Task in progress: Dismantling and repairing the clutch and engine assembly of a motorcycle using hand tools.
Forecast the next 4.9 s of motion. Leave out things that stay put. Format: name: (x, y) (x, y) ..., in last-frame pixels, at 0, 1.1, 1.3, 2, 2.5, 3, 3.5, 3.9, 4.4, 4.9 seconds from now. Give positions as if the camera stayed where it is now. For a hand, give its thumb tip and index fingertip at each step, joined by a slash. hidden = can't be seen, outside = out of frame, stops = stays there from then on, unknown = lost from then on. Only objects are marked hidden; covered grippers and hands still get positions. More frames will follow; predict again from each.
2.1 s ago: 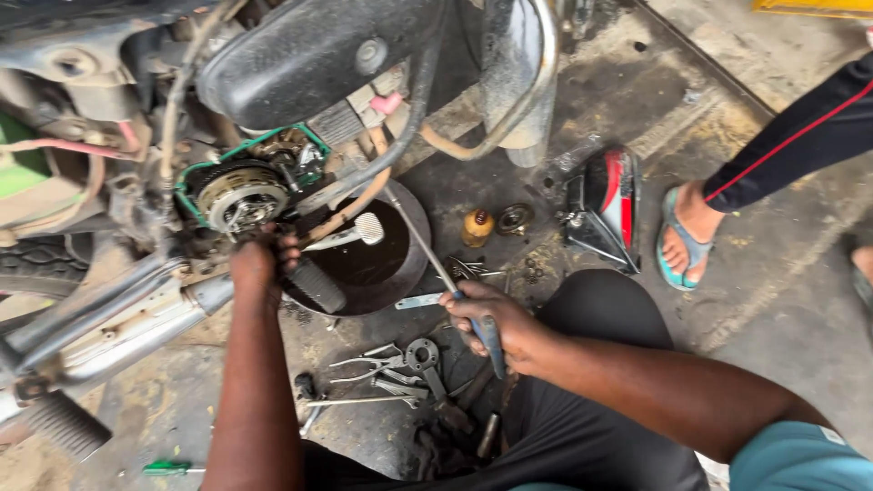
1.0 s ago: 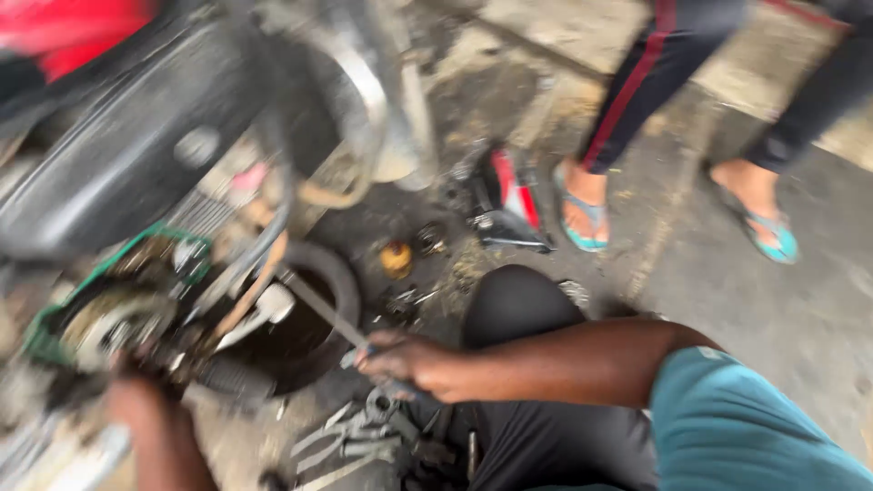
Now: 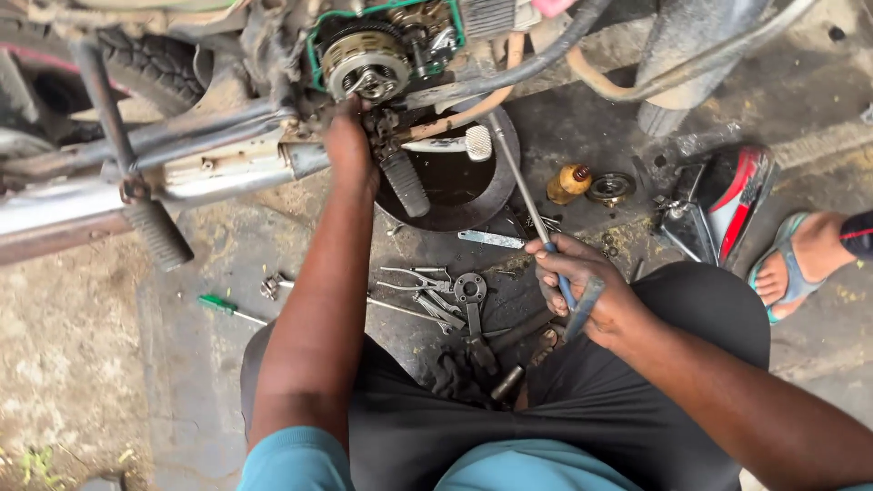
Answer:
T-handle socket wrench: (539, 229) (443, 245) (441, 245) (438, 243) (439, 241) (434, 238) (429, 244) (431, 242) (429, 243) (434, 239)
left hand: (351, 97)/(357, 98) (397, 100)/(407, 119) (395, 97)/(400, 118) (385, 100)/(410, 116) (382, 98)/(408, 116) (380, 99)/(406, 113) (378, 93)/(406, 113) (367, 88)/(396, 98) stops
right hand: (542, 258)/(530, 253) (444, 271)/(425, 269) (445, 270)/(421, 265) (445, 288)/(420, 267) (444, 291)/(446, 283) (441, 285)/(436, 288) (445, 291)/(420, 274) (449, 293)/(428, 285) (437, 298)/(436, 285) (438, 280)/(429, 280)

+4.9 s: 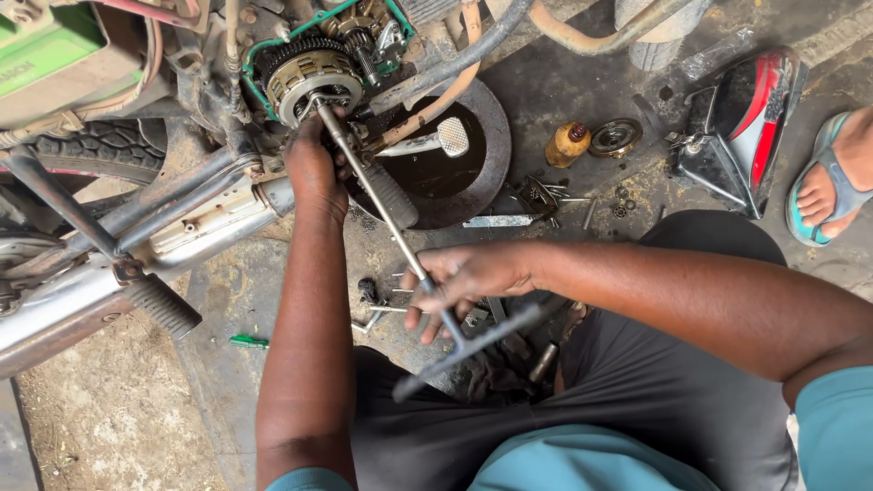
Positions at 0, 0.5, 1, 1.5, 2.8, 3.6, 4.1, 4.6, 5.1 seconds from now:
T-handle socket wrench: (409, 256) (410, 252) (436, 267) (443, 257) (426, 252) (418, 253) (409, 250) (404, 255) (413, 252)
left hand: (315, 117)/(340, 115) (314, 104)/(342, 116) (317, 120)/(338, 121) (268, 130)/(275, 141) (355, 126)/(368, 146) (332, 123)/(351, 134) (333, 120)/(357, 122) (337, 119)/(359, 116) (343, 115)/(370, 113)
right hand: (418, 301)/(415, 297) (427, 309)/(433, 295) (461, 326)/(467, 311) (461, 313)/(468, 302) (439, 282)/(424, 260) (424, 296)/(428, 293) (431, 300)/(411, 292) (430, 317)/(411, 302) (425, 312)/(423, 302)

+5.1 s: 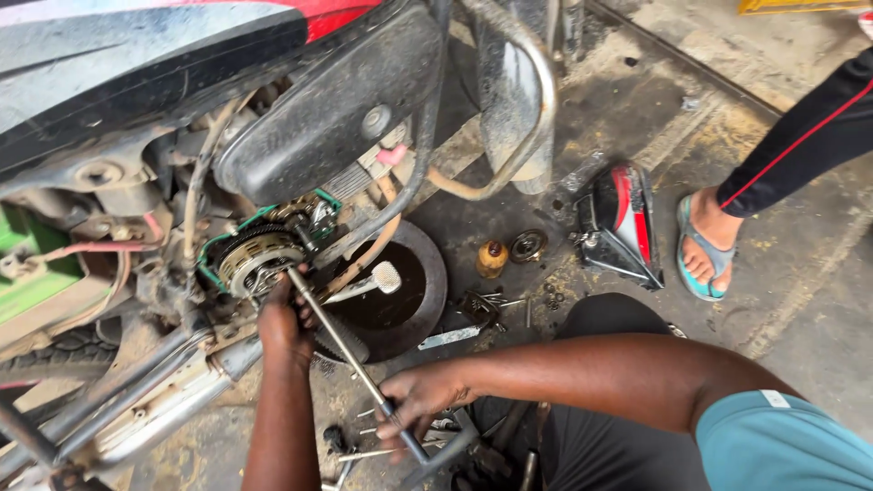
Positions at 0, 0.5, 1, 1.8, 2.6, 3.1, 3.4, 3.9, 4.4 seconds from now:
T-handle socket wrench: (366, 379) (353, 356) (342, 343) (389, 403) outside stops
metal clutch lifter plate: (267, 278) (267, 278) (267, 278) hidden (273, 299) (312, 304) (340, 315) (308, 291) (357, 229)
left hand: (283, 275)/(306, 268) (286, 266)/(309, 262) (288, 259)/(312, 257) (280, 284)/(291, 269) (282, 301)/(297, 296) (317, 320)/(331, 320) (346, 330)/(350, 339) (307, 307)/(324, 299) (417, 245)/(417, 247)
right hand: (388, 436)/(388, 427) (386, 414)/(363, 405) (390, 410)/(377, 410) (404, 452)/(401, 447) (392, 452)/(390, 443) (349, 303)/(349, 296) (338, 302)/(335, 297) (321, 289)/(323, 284) (405, 212)/(374, 217)

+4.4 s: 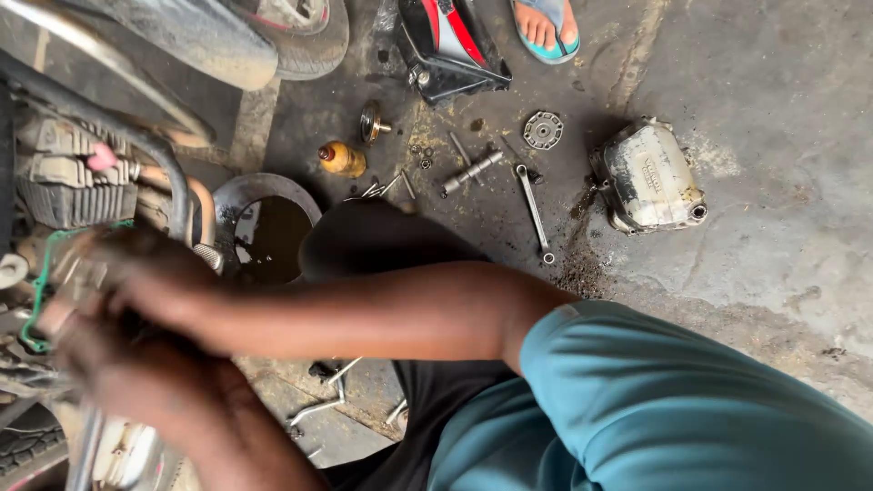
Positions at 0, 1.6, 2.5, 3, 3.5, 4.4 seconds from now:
bunch of clutch coil springs: hidden hidden (90, 327) (140, 315) (130, 319) (121, 320)
right hand: (83, 252)/(72, 268) (440, 88)/(438, 80) (74, 320)/(94, 309) (106, 318)/(105, 311) (93, 313)/(94, 306) (83, 312)/(78, 310)

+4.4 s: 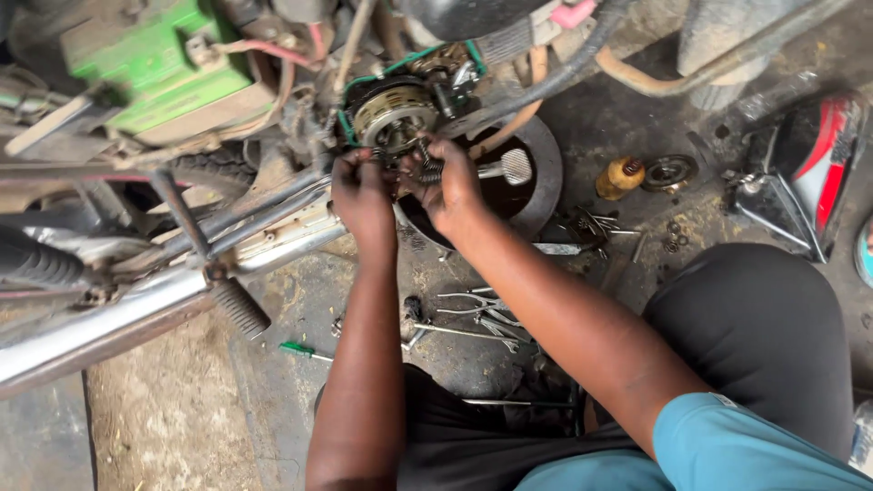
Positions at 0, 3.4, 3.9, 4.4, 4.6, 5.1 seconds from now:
ring-headed clutch holder tool: hidden (509, 315) (456, 200) (366, 273) (363, 266) (358, 276)
right hand: (431, 144)/(424, 137) (505, 300)/(491, 291) unknown

